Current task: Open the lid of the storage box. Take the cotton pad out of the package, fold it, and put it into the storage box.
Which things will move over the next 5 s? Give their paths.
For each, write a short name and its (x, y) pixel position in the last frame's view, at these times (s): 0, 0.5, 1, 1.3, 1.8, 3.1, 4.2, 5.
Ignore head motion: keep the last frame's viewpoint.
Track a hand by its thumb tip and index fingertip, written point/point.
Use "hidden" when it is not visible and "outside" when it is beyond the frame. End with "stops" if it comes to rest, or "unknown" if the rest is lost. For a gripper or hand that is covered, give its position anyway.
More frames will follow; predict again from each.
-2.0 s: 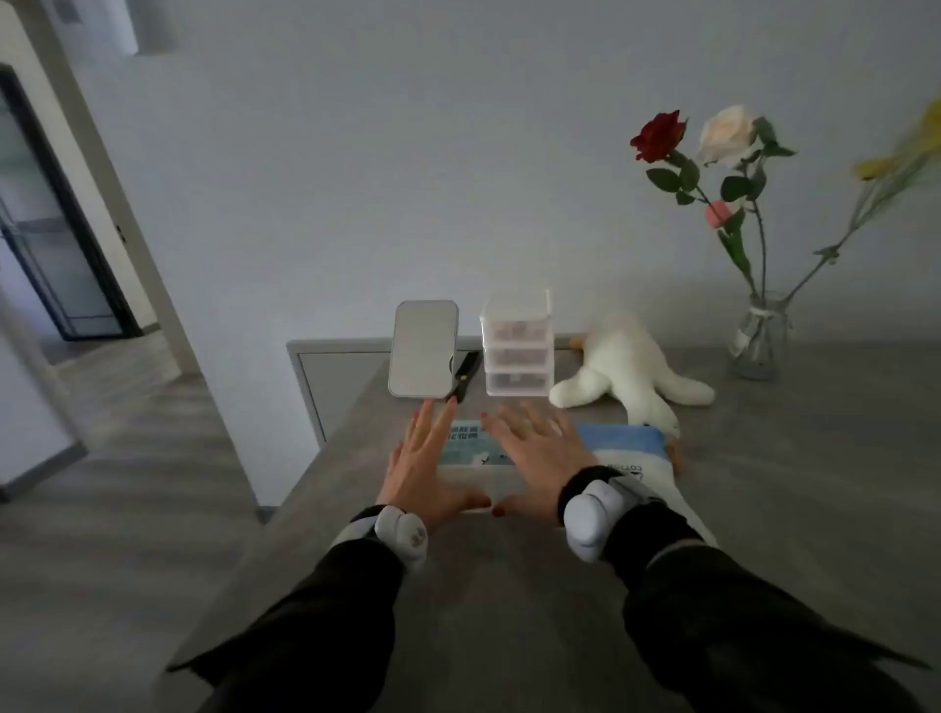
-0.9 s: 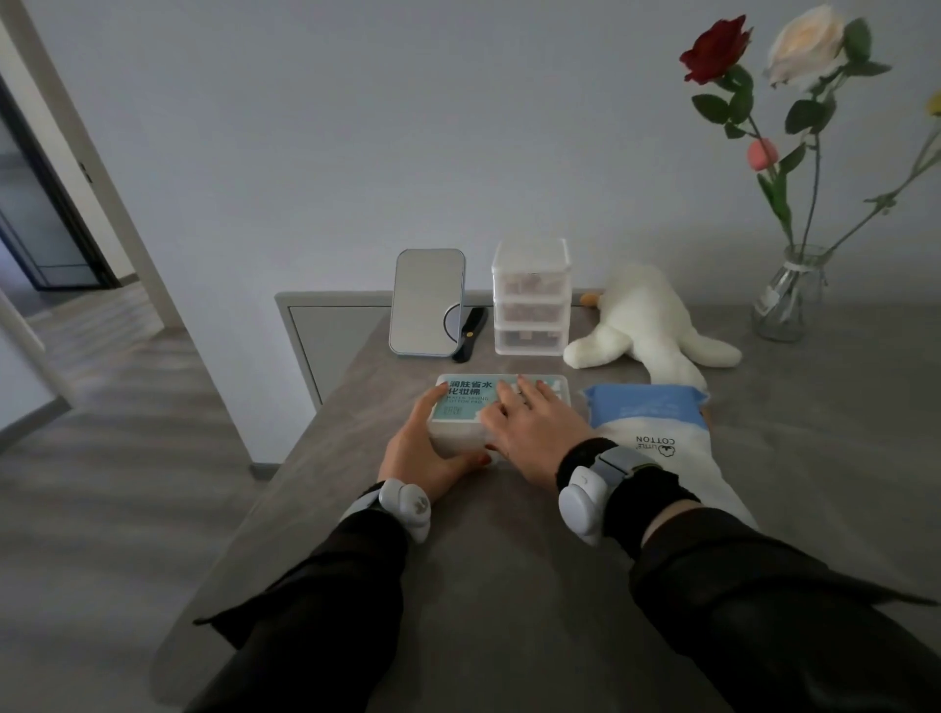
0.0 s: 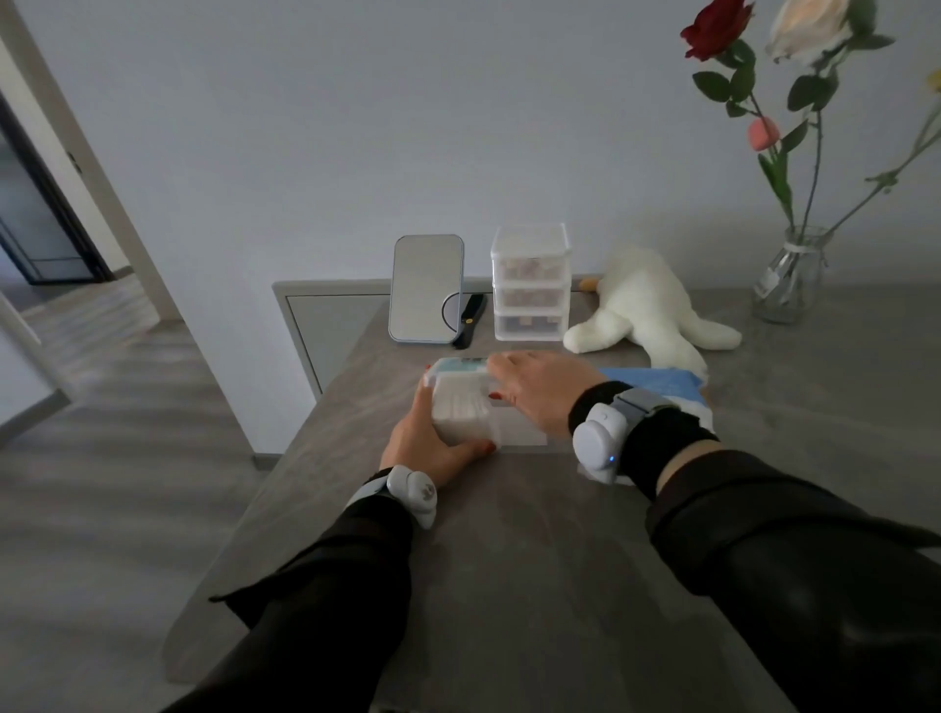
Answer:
clear plastic storage box with hinged lid: (500, 407) (505, 386) (507, 396) (504, 393) (503, 404) stops
blue and white cotton pad package: (665, 394) (665, 394) (665, 394) (665, 394) (665, 394) (667, 428) (645, 429) (643, 429)
left hand: (491, 441)/(446, 367) (486, 441)/(442, 370) (486, 439)/(440, 368) (485, 437)/(441, 366) (477, 421)/(425, 364) (587, 464)/(583, 472) (569, 462)/(560, 468) (578, 452)/(566, 458)
right hand: (490, 392)/(498, 375) (564, 297)/(555, 285) (539, 343)/(545, 321) (541, 343)/(538, 352) (583, 335)/(567, 326) (600, 466)/(617, 472) (722, 478)/(738, 480) (704, 501)/(682, 476)

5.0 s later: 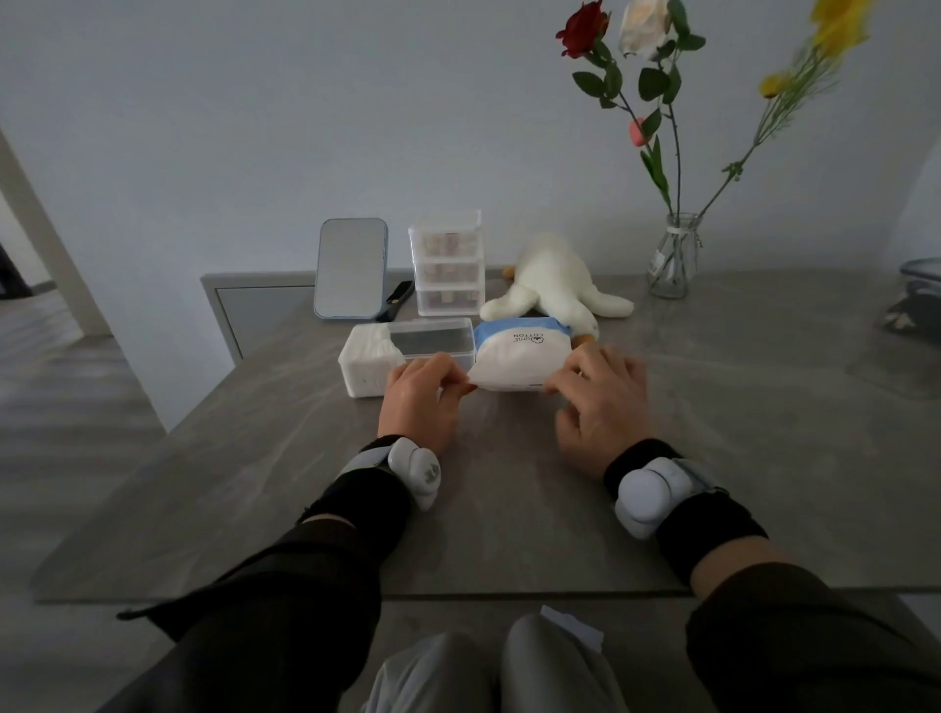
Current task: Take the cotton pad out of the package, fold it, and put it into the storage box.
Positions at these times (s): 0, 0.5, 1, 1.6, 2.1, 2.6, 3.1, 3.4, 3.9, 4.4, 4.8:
blue and white cotton pad package: (522, 354) (520, 356) (517, 352) (522, 346) (522, 337) (523, 336) (523, 334) (521, 329) (524, 324) (521, 343) (514, 319)
white cotton pad: hidden hidden hidden hidden hidden hidden hidden hidden hidden (549, 301) (479, 347)
left hand: (471, 385)/(460, 390) (472, 382)/(460, 385) (496, 375)/(463, 353) (499, 375)/(490, 339) (493, 338)/(494, 332) (489, 343)/(492, 334) (499, 360)/(520, 326) (515, 349)/(523, 315) (513, 355)/(526, 319) (496, 358)/(515, 341) (427, 295)/(471, 338)
right hand: (571, 410)/(555, 394) (572, 401)/(553, 389) (549, 395)/(543, 383) (546, 383)/(542, 338) (560, 350)/(540, 329) (527, 352)/(537, 331) (541, 353)/(537, 328) (520, 344)/(526, 327) (522, 333)/(533, 341) (557, 301)/(561, 303) (485, 340)/(489, 332)

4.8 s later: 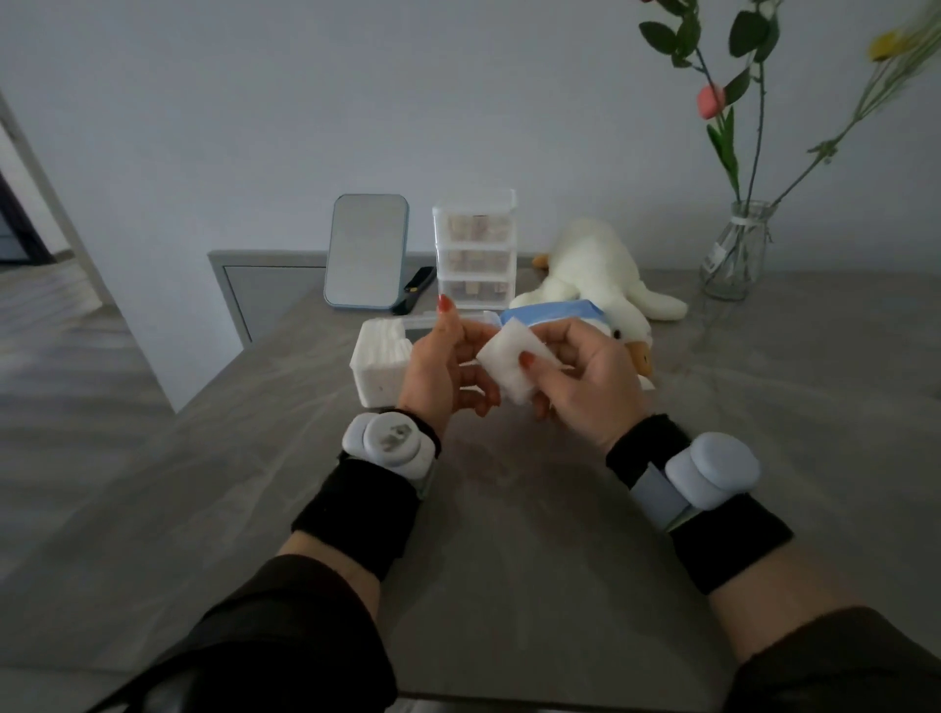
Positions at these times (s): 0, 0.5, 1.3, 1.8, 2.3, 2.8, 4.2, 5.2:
white cotton pad: (516, 359) (515, 363) (507, 357) (506, 357) (507, 357) (510, 354) (524, 362) (464, 292)
left hand: (455, 292)/(505, 345) (500, 345)/(504, 351) (495, 347)/(500, 352) (492, 346)/(496, 348) (494, 349)/(495, 346) (510, 366)/(502, 346) (507, 360)/(502, 362) (323, 322)/(330, 307)
right hand: (524, 350)/(529, 340) (525, 347)/(523, 360) (525, 356)/(545, 364) (538, 355)/(542, 369) (534, 341)/(547, 367) (518, 348)/(530, 364) (573, 326)/(552, 355) (477, 286)/(477, 313)

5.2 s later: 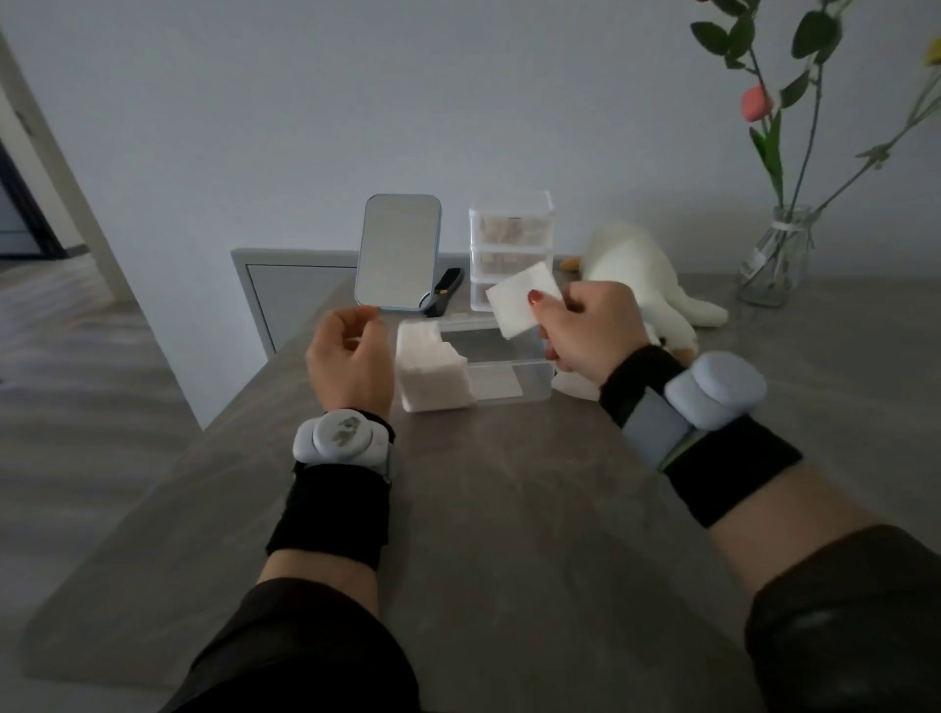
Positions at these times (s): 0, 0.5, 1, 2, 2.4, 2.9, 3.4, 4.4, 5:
blue and white cotton pad package: (581, 382) (581, 382) (581, 382) (581, 382) (581, 382) (581, 382) (581, 382) (655, 339) (661, 338)
white cotton pad: (522, 298) (482, 347) (465, 359) (462, 368) hidden hidden hidden hidden hidden
left hand: (373, 327)/(379, 312) (389, 349)/(395, 335) (392, 349)/(397, 338) (393, 351)/(397, 339) (392, 350)/(397, 337) (399, 336)/(404, 308) (585, 397)/(597, 363) (586, 336)/(584, 346) (596, 333)/(595, 339)
right hand: (536, 293)/(535, 320) (490, 340)/(505, 338) (477, 362)/(483, 356) (457, 331)/(469, 371) (461, 290)/(479, 369) (523, 277)/(523, 320) (661, 358)/(673, 390) (614, 379)/(634, 326) (634, 366)/(651, 346)

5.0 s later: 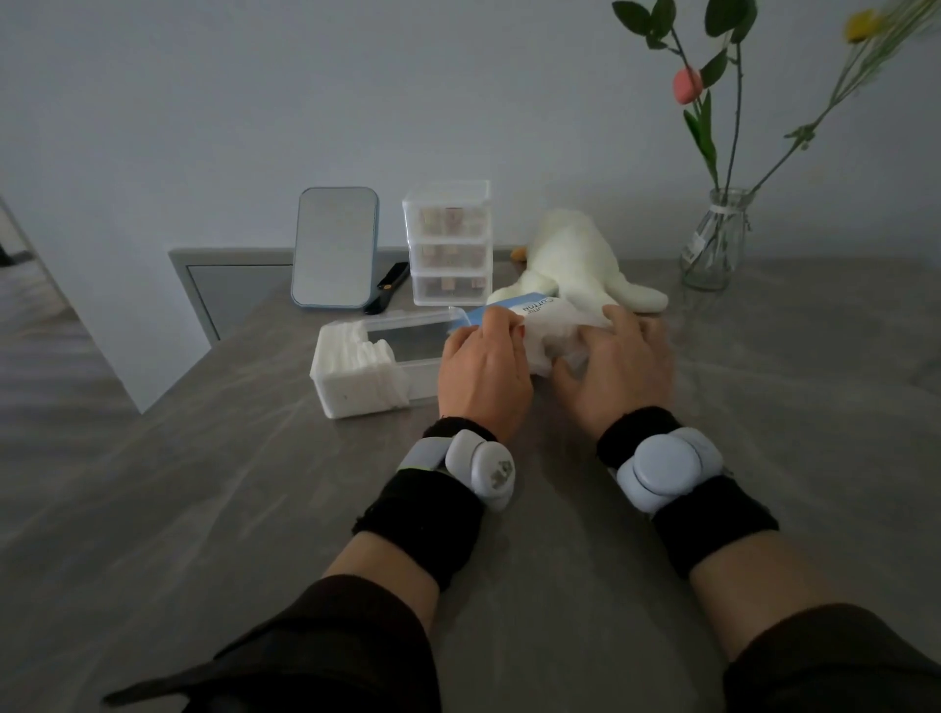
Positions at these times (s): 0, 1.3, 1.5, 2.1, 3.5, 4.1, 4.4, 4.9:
blue and white cotton pad package: (547, 329) (550, 329) (548, 329) (539, 326) (545, 375) stops
white cotton pad: hidden hidden (572, 319) (574, 318) (531, 336) (532, 336) (527, 341) (534, 321)
left hand: (512, 325)/(514, 331) (529, 341)/(527, 335) (525, 343)/(532, 332) (532, 360)/(556, 331) (524, 316)/(524, 336) (519, 314)/(521, 341) (510, 315)/(516, 339) (539, 345)/(529, 324)
right hand: (558, 357)/(577, 335) (578, 335)/(580, 338) (590, 332)/(586, 344) (575, 335)/(578, 343) (573, 297)/(566, 309) (527, 332)/(551, 312) (576, 328)/(568, 299) (567, 310)/(577, 293)

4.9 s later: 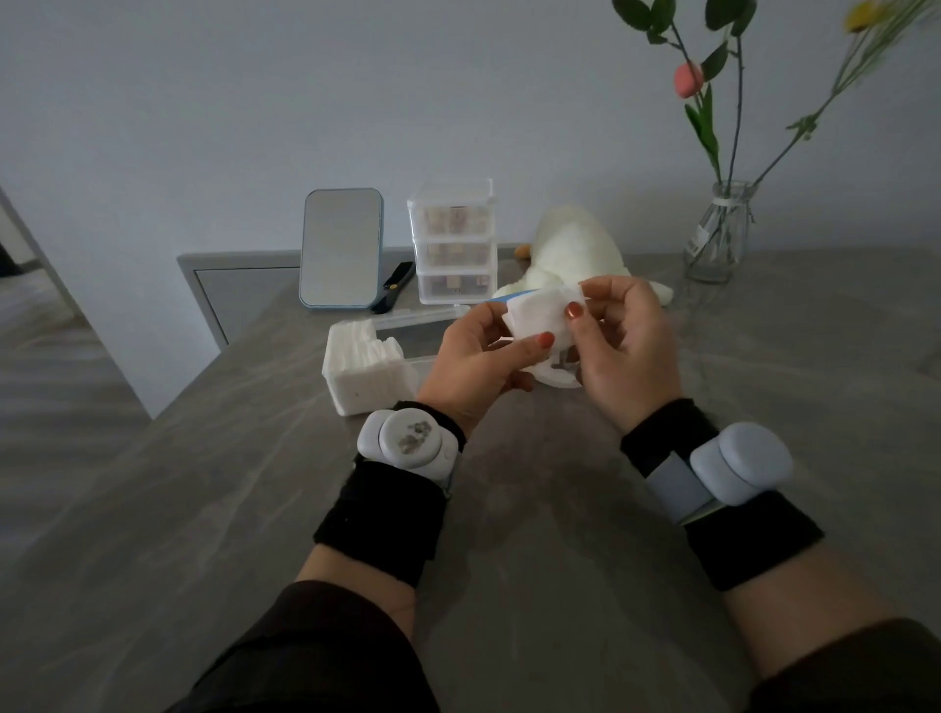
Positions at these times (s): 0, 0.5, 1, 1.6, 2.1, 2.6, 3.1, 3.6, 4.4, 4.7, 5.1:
white cotton pad: (543, 315) (542, 315) (541, 323) (545, 331) (549, 324) (547, 321) (554, 331) (554, 331) (519, 317) (528, 315) (434, 275)
left hand: (548, 338)/(537, 318) (509, 304)/(537, 312) (501, 307)/(526, 312) (504, 302)/(530, 308) (511, 304)/(537, 305) (534, 318)/(542, 309) (541, 324)/(553, 322) (515, 288)/(548, 321) (453, 271)/(481, 332) (351, 273)/(379, 315) (312, 306)/(323, 319)
right hand: (574, 303)/(584, 286) (568, 308)/(580, 293) (564, 319)/(569, 312) (570, 316)/(570, 313) (572, 303)/(575, 298) (565, 311)/(600, 283) (597, 285)/(575, 325) (534, 311)/(554, 333) (537, 312)/(531, 341) (545, 312)/(538, 341) (449, 271)/(450, 280)

